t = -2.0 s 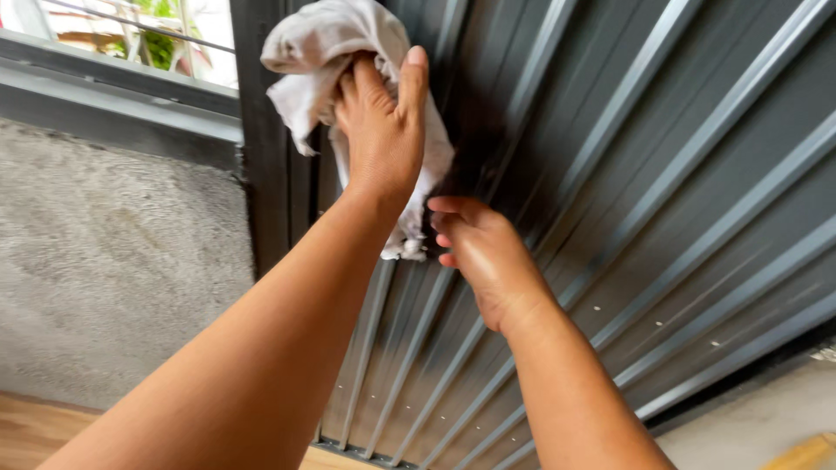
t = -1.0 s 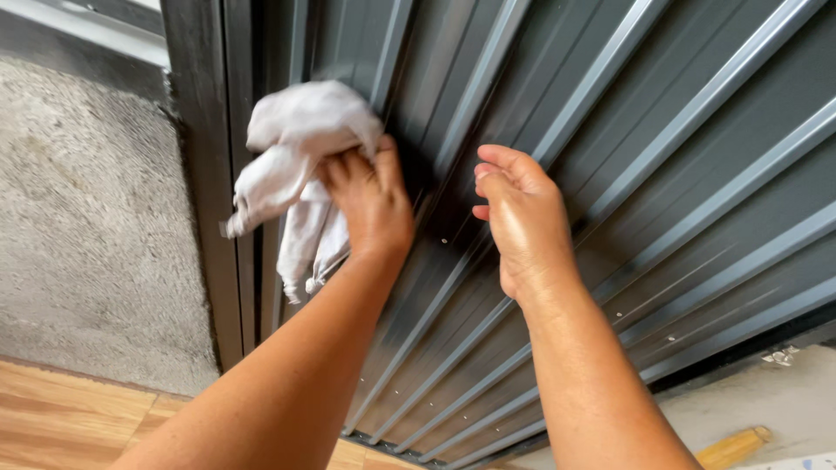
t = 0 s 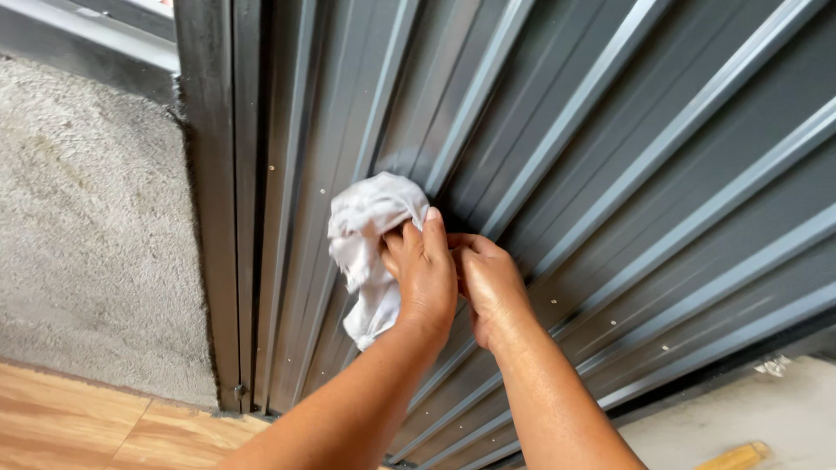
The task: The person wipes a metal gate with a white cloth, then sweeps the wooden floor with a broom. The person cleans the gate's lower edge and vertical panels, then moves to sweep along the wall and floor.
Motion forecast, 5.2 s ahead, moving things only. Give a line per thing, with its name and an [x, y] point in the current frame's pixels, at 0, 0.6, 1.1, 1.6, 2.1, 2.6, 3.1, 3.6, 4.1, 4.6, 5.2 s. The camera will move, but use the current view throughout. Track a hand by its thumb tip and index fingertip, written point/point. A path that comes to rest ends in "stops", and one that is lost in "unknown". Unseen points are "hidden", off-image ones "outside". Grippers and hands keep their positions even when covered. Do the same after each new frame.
white cloth: [371, 245] [397, 301] [519, 298] [608, 116] [500, 278] [634, 361] [741, 317] [621, 378] [661, 442] outside outside
left hand: [433, 219]/[424, 222] [436, 277]/[430, 283] [543, 332]/[552, 326] [420, 212]/[434, 207] [454, 251]/[467, 248] [561, 286]/[569, 280] [627, 302]/[633, 297] [628, 316]/[626, 297] [697, 390]/[685, 386] outside outside
right hand: [452, 249]/[439, 241] [467, 276]/[449, 289] [552, 285]/[520, 274] [597, 120]/[667, 108] [506, 274]/[544, 265] [709, 320]/[742, 316] [711, 306]/[775, 296] [620, 368]/[650, 358] [741, 431]/[704, 402] outside outside

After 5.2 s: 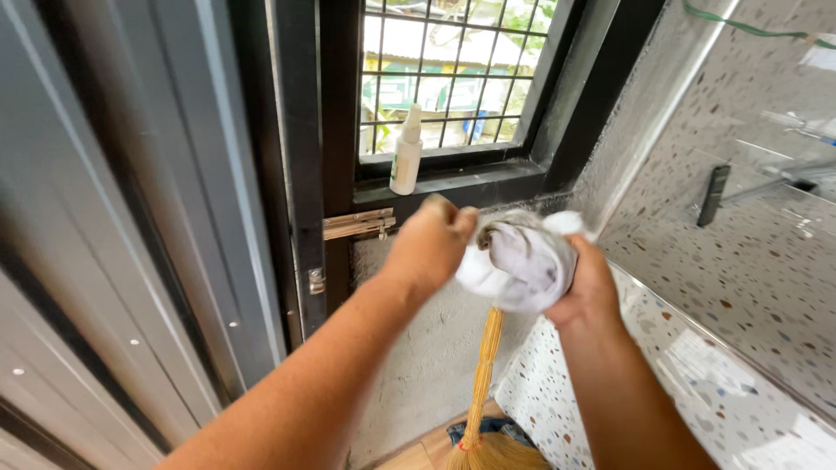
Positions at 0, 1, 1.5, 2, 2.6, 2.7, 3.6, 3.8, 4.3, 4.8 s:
white cloth: [520, 258] [427, 199] [515, 189] [497, 188] [485, 224] [492, 228] [461, 324] [459, 332] [461, 335] [485, 303]
small white spray bottle: [406, 153] [413, 64] [398, 135] [397, 140] [397, 147] stops
left hand: [474, 216]/[457, 225] [427, 89]/[406, 66] [400, 157]/[384, 129] [417, 165]/[374, 94] [445, 182]/[418, 128] [485, 193]/[471, 173] [485, 280]/[453, 263] [481, 286]/[437, 269] [477, 270]/[460, 274] [425, 239]/[453, 249]
right hand: [562, 233]/[537, 221] [362, 200]/[361, 182] [524, 178]/[518, 148] [525, 161]/[507, 155] [525, 169]/[488, 179] [522, 173]/[487, 178] [461, 245]/[447, 265] [457, 254]/[448, 276] [459, 247]/[450, 273] [493, 223]/[476, 239]

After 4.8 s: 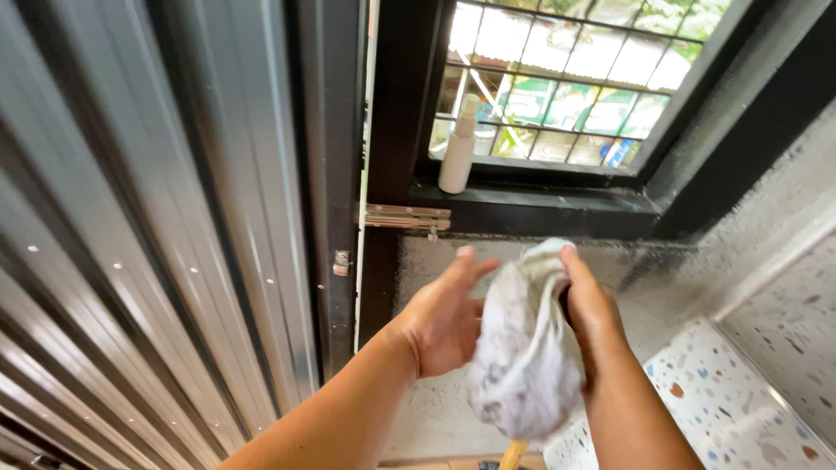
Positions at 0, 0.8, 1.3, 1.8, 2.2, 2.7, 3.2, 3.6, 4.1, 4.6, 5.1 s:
white cloth: [525, 342] [487, 367] [453, 407] [348, 461] outside outside outside outside hidden hidden hidden
straw broom: [512, 456] [523, 444] [509, 456] outside outside outside outside outside hidden hidden hidden
left hand: [465, 250]/[501, 271] [481, 294]/[503, 328] [449, 339]/[468, 372] [342, 383]/[370, 409] outside outside outside outside unknown
right hand: [559, 254]/[537, 267] [560, 352]/[549, 346] [547, 381]/[532, 396] outside outside outside outside outside unknown

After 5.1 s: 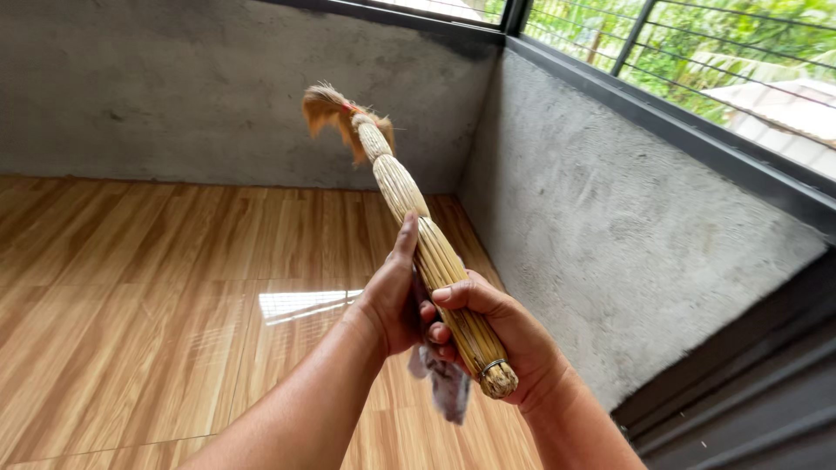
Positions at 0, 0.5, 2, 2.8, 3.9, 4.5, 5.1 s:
white cloth: [441, 372] [480, 221] [568, 161] [547, 144] [283, 149] [104, 184] outside
straw broom: [408, 215] [429, 173] [585, 112] [501, 121] [228, 132] [11, 186] outside
left hand: [408, 202]/[466, 257] [449, 151]/[482, 165] [562, 116]/[570, 125] [500, 110]/[505, 120] [220, 102]/[261, 115] [3, 146]/[48, 158] outside
right hand: [448, 288]/[444, 288] [472, 206]/[478, 168] [587, 143]/[584, 141] [551, 120]/[539, 118] [252, 125]/[244, 134] [51, 123]/[48, 133] outside

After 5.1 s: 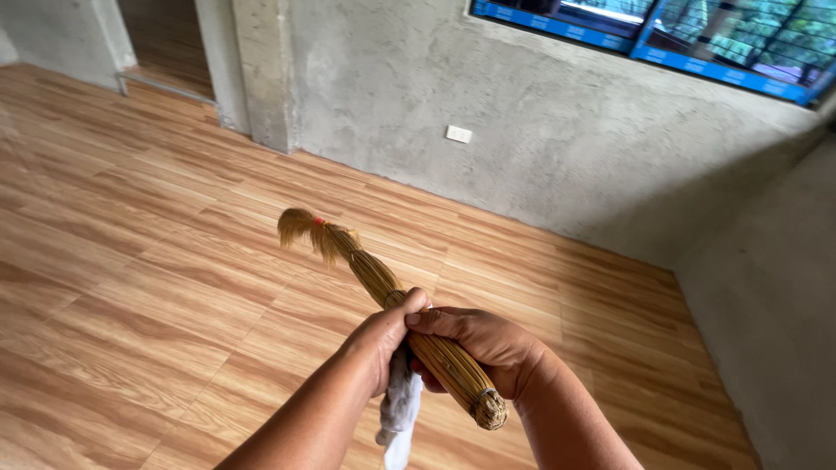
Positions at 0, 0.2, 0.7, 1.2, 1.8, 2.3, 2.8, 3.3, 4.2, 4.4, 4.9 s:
white cloth: [400, 405] [349, 317] [251, 208] [219, 138] [145, 86] [67, 38] [76, 25] outside outside outside outside
straw broom: [385, 290] [336, 235] [268, 133] [238, 101] [146, 46] [73, 11] outside outside outside outside outside
left hand: [429, 301]/[432, 328] [359, 231]/[378, 272] [266, 175]/[252, 169] [216, 114]/[223, 120] [139, 61]/[143, 69] [61, 20]/[66, 27] [65, 3]/[65, 12] outside outside outside outside
right hand: [414, 311]/[404, 338] [367, 244]/[354, 259] [290, 130]/[280, 142] [253, 89]/[248, 95] [162, 51]/[155, 60] [88, 13]/[83, 24] outside outside outside outside outside

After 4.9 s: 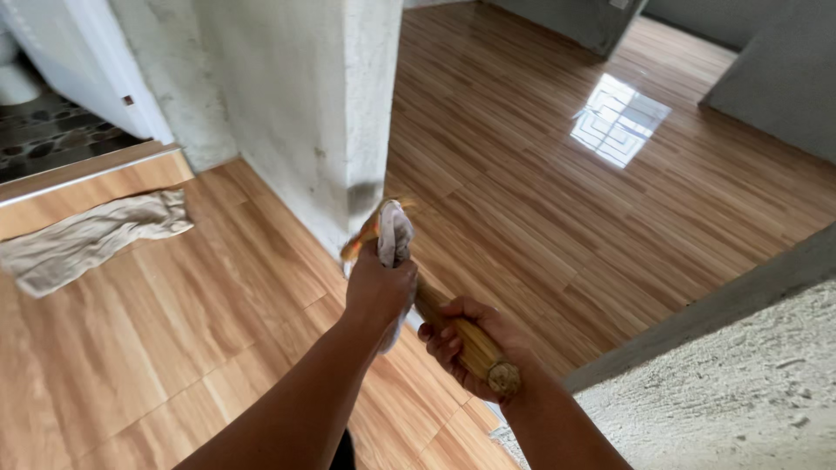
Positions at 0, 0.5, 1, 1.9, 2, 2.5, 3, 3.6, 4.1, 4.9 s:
white cloth: [395, 255] [443, 164] [465, 131] [565, 87] [574, 79] [623, 71] [643, 63] [534, 25] [501, 34] [483, 11]
straw broom: [428, 303] [508, 276] [460, 238] [594, 168] [566, 165] [621, 214] [668, 122] [518, 78] [564, 122] [485, 129]
left hand: [412, 264]/[391, 244] [448, 182]/[438, 164] [469, 147]/[463, 135] [570, 98]/[561, 91] [577, 91]/[569, 84] [628, 78]/[616, 72] [655, 58]/[642, 58] [534, 34]/[527, 26] [504, 38]/[497, 33] [491, 22]/[474, 9]
right hand: [447, 308]/[428, 315] [514, 286]/[512, 294] [462, 233]/[458, 244] [584, 181]/[577, 197] [567, 186]/[575, 191] [648, 225]/[636, 233] [659, 142]/[654, 149] [527, 83]/[521, 85] [547, 130]/[562, 138] [526, 136]/[511, 148]

